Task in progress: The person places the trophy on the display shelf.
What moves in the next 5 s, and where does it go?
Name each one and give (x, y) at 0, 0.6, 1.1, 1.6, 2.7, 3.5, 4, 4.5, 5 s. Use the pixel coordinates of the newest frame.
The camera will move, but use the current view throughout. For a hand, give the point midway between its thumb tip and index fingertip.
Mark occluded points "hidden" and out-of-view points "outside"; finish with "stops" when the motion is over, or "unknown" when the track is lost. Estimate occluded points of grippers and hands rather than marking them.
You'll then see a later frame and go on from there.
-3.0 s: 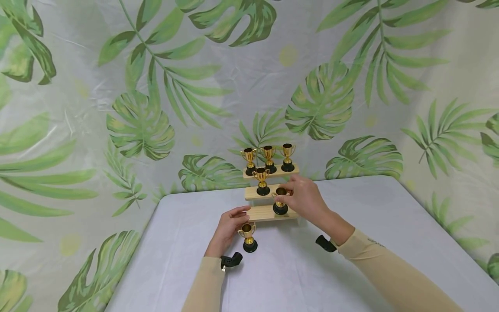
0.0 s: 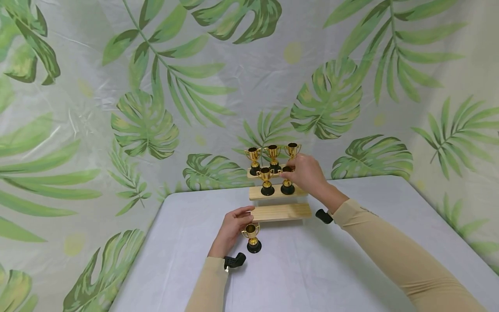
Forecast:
right hand: (285, 171) (285, 171) (285, 170) (285, 170) (287, 165) (269, 192) (262, 208) (257, 220) (252, 226)

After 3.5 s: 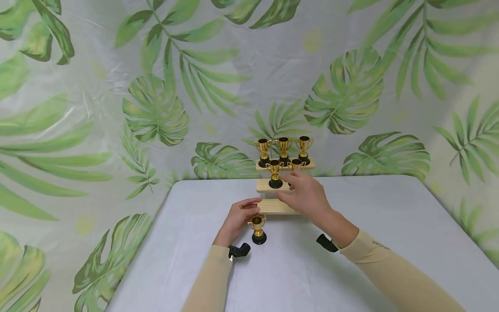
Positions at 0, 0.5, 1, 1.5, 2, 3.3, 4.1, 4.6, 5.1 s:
right hand: (278, 186) (270, 202) (265, 213) (260, 219) (258, 221) (258, 223) (260, 225) (261, 224) (263, 222)

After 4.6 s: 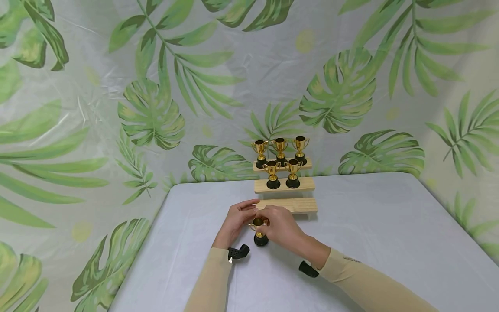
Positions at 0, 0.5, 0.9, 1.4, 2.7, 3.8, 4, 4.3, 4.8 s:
small gold trophy with black base: (260, 231) (262, 230) (265, 228) (269, 226) (279, 210) (283, 199) stops
right hand: (259, 225) (261, 223) (264, 221) (268, 219) (278, 202) (283, 189) stops

